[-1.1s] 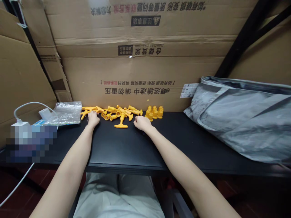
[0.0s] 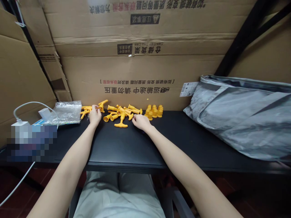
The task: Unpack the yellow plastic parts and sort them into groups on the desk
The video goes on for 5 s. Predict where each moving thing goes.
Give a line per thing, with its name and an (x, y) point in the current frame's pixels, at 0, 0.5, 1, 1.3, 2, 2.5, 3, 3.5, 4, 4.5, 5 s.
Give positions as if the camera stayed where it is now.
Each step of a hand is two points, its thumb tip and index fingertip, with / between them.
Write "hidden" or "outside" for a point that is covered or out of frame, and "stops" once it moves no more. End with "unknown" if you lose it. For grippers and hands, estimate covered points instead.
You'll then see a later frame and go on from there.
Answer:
yellow T-handle corkscrew: (102, 104) (117, 113) (117, 110) (112, 111) (116, 114) (116, 114) (116, 115) (116, 114) (108, 111) (98, 109) (97, 109)
yellow plastic sleeve: (102, 110) (123, 114) (126, 113) (124, 114) (126, 113) (127, 114) (127, 115) (128, 114) (146, 107) (155, 115) (154, 115)
left hand: (98, 110)/(99, 107) (120, 114)/(120, 112) (120, 114)/(123, 112) (114, 113)/(117, 108) (118, 117)/(119, 111) (119, 117)/(121, 112) (119, 118)/(121, 113) (119, 117)/(120, 113) (111, 113)/(111, 110) (99, 112)/(101, 109) (98, 109)/(96, 104)
right hand: (134, 119)/(134, 121) (127, 108)/(121, 113) (126, 113)/(126, 111) (124, 115)/(123, 112) (130, 115)/(127, 113) (131, 116)/(128, 113) (129, 118)/(127, 115) (131, 116)/(128, 113) (143, 107)/(145, 106) (154, 115)/(157, 115) (154, 114)/(157, 111)

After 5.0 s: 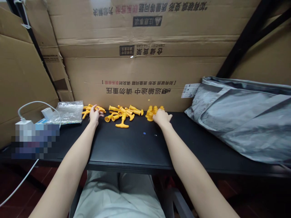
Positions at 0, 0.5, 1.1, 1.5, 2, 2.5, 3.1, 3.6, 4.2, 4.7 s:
yellow T-handle corkscrew: hidden hidden hidden (109, 114) (112, 107) (122, 115) (118, 109) (116, 111) stops
yellow plastic sleeve: (108, 118) (108, 118) (108, 118) (108, 117) (108, 111) (126, 117) (127, 114) stops
left hand: (100, 109)/(97, 104) (98, 115)/(99, 110) (100, 116)/(100, 111) (110, 117)/(110, 114) (110, 111)/(109, 108) (127, 118)/(128, 112) (118, 113)/(124, 108) (121, 113)/(122, 108) (118, 115)/(121, 109) (120, 116)/(121, 110)
right hand: (155, 115)/(158, 112) (154, 111)/(154, 110) (151, 111)/(151, 111) (150, 111)/(149, 112) (133, 114)/(131, 114) (126, 111)/(123, 118) (124, 116)/(127, 118) (131, 116)/(127, 113) stops

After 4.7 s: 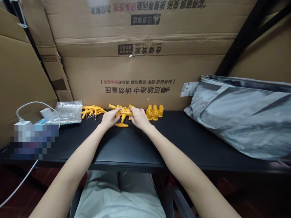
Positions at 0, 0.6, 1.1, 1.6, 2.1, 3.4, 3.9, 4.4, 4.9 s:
yellow T-handle corkscrew: (116, 112) (116, 113) (112, 111) (103, 106) (96, 107) (92, 104) (92, 108) (92, 108) hidden
yellow plastic sleeve: (128, 113) (127, 113) (133, 111) (161, 109) (161, 115) stops
left hand: (119, 115)/(120, 109) (118, 115)/(119, 109) (114, 113)/(115, 109) (106, 110)/(106, 107) (102, 114)/(101, 106) (96, 112)/(98, 107) (100, 113)/(100, 109) (101, 113)/(102, 110) (116, 118)/(115, 115)
right hand: (130, 115)/(128, 112) (128, 116)/(127, 113) (133, 113)/(133, 110) (160, 109)/(162, 108) (160, 115)/(162, 115) (140, 112)/(139, 113) (127, 121)/(127, 124) (124, 123)/(123, 124) (122, 126)/(119, 123)

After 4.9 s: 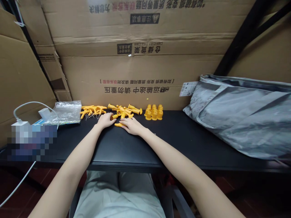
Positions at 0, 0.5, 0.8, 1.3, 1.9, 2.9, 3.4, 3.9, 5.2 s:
yellow T-handle corkscrew: (117, 113) (111, 107) (110, 107) (107, 106) (113, 110) (111, 109) (111, 110) (113, 113) (98, 105)
yellow plastic sleeve: (114, 116) (111, 110) (112, 108) (119, 110) (127, 111) (124, 111) (125, 110) (126, 114) (153, 118)
left hand: (115, 118)/(114, 115) (114, 112)/(112, 107) (114, 111)/(113, 105) (116, 112)/(121, 106) (119, 112)/(124, 110) (110, 111)/(113, 108) (112, 113)/(114, 110) (115, 115)/(116, 112) (106, 111)/(102, 102)
right hand: (121, 126)/(118, 123) (122, 125)/(121, 124) (122, 125)/(124, 126) (122, 120)/(122, 115) (126, 114)/(128, 112) (126, 113)/(127, 110) (131, 113)/(127, 110) (127, 116)/(124, 113) (151, 117)/(153, 115)

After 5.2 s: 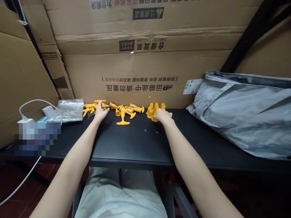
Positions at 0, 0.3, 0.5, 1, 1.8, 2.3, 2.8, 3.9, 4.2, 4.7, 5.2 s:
yellow T-handle corkscrew: hidden hidden hidden hidden hidden (120, 109) hidden (113, 107) (114, 108) stops
yellow plastic sleeve: (118, 113) (118, 113) (118, 113) (118, 113) (118, 113) (118, 112) hidden (125, 109) stops
right hand: (153, 115)/(155, 114) (151, 110)/(153, 110) (145, 110)/(147, 111) (136, 114)/(137, 116) (122, 118)/(120, 114) (116, 115)/(117, 110) unknown

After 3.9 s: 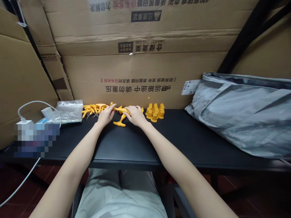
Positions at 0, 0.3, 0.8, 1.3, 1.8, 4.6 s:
yellow T-handle corkscrew: (112, 108) (114, 109) (114, 109) (114, 110) (113, 110) (94, 106)
yellow plastic sleeve: (125, 110) (126, 110) (125, 111) (125, 111) (127, 110) (162, 118)
left hand: (114, 111)/(116, 105) (116, 112)/(118, 106) (116, 113)/(119, 108) (116, 114)/(119, 108) (115, 113)/(117, 108) (99, 113)/(99, 106)
right hand: (125, 113)/(124, 110) (128, 112)/(125, 108) (126, 113)/(126, 110) (127, 113)/(126, 110) (131, 111)/(128, 109) (145, 110)/(146, 110)

